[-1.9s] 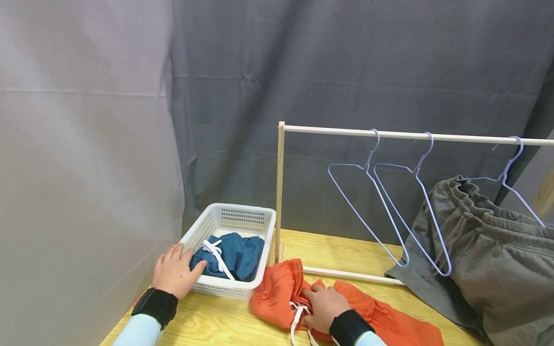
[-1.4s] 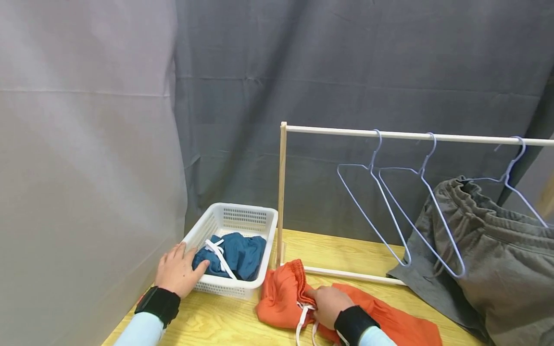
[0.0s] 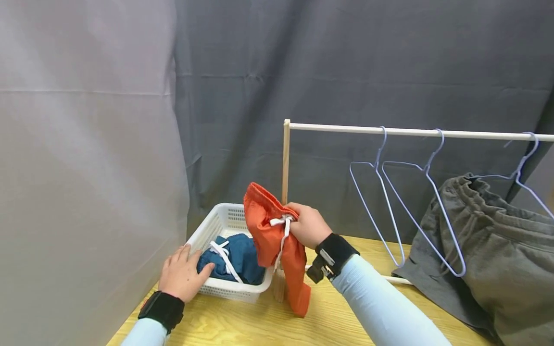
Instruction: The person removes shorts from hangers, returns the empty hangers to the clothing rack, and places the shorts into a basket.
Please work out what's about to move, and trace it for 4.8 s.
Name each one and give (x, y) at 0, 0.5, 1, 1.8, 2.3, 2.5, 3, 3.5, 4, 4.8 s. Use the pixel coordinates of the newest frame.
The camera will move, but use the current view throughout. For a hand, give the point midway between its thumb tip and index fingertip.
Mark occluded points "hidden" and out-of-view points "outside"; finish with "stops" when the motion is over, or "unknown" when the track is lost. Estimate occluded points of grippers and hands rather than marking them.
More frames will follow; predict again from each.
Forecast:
orange shorts with white drawstring: (277, 240) (246, 196) (227, 178) (238, 224) (231, 232) (232, 231) (233, 230) (242, 232) stops
right hand: (292, 219) (268, 184) (252, 161) (261, 213) (255, 220) (256, 222) (259, 224) (269, 231) (292, 242) (345, 265)

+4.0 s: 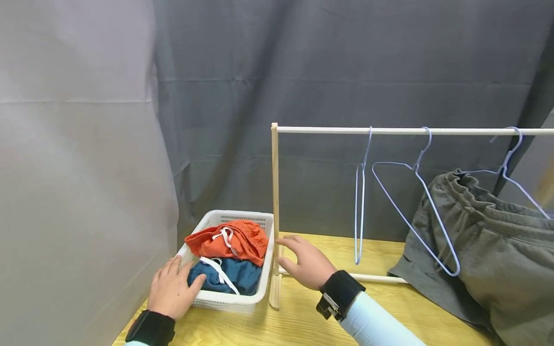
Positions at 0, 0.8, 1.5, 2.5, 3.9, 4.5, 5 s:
right hand: (286, 248) (340, 268) (377, 283) (393, 287) (397, 290) (398, 292) (401, 293)

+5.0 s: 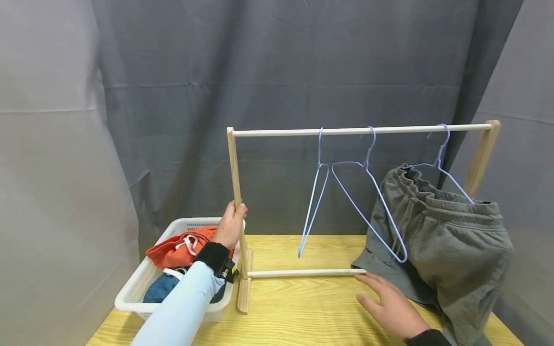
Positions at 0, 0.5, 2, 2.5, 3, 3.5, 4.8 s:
right hand: (360, 282) (360, 284) (397, 244) (412, 221) (445, 199) (481, 197) (488, 201)

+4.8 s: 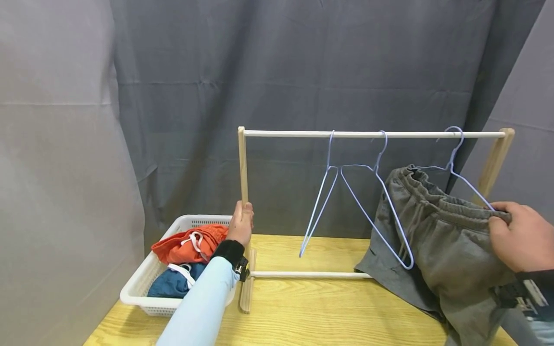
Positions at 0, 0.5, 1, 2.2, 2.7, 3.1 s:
gray shorts: (445, 252) (445, 246) (438, 258) (418, 275) (403, 283) (389, 286)
light blue wire hanger: (450, 179) (455, 172) (432, 189) (387, 222) (369, 233) (351, 241)
right hand: (499, 209) (511, 208) (499, 218) (451, 243) (433, 248) (415, 250)

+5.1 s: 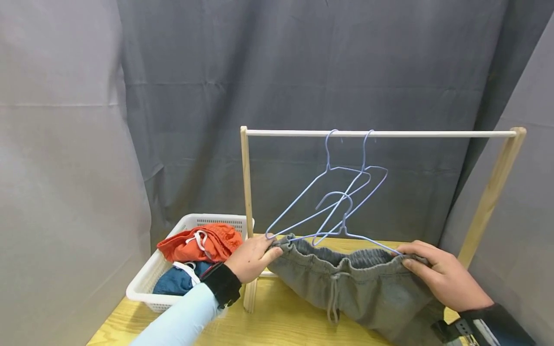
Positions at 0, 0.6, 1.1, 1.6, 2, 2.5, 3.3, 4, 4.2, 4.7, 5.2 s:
gray shorts: (357, 286) (353, 294) (348, 296) (342, 295) (341, 295) (342, 292) (341, 299) stops
light blue wire hanger: (343, 241) (340, 240) (332, 241) (326, 245) (319, 241) (316, 234) (320, 243) (321, 246) (324, 245) (330, 244) (329, 244)
left hand: (288, 244) (292, 248) (295, 247) (301, 245) (295, 240) (294, 239) (295, 245) (292, 248) stops
right hand: (402, 255) (398, 256) (391, 255) (386, 254) (403, 252) (410, 251) (404, 258) (409, 258) (413, 259) (419, 260) (419, 259)

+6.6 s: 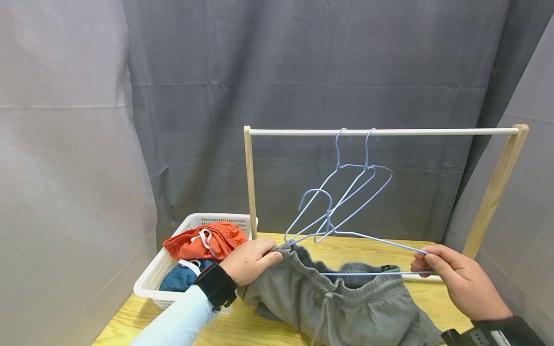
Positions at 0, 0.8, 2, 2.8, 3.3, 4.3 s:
light blue wire hanger: (332, 247) (339, 251) (357, 241) (401, 223) (424, 206) (426, 188)
left hand: (285, 256) (275, 266) (273, 255) (268, 250) (264, 249) (263, 251)
right hand: (424, 255) (433, 255) (447, 254) (488, 250) (505, 244) (488, 226)

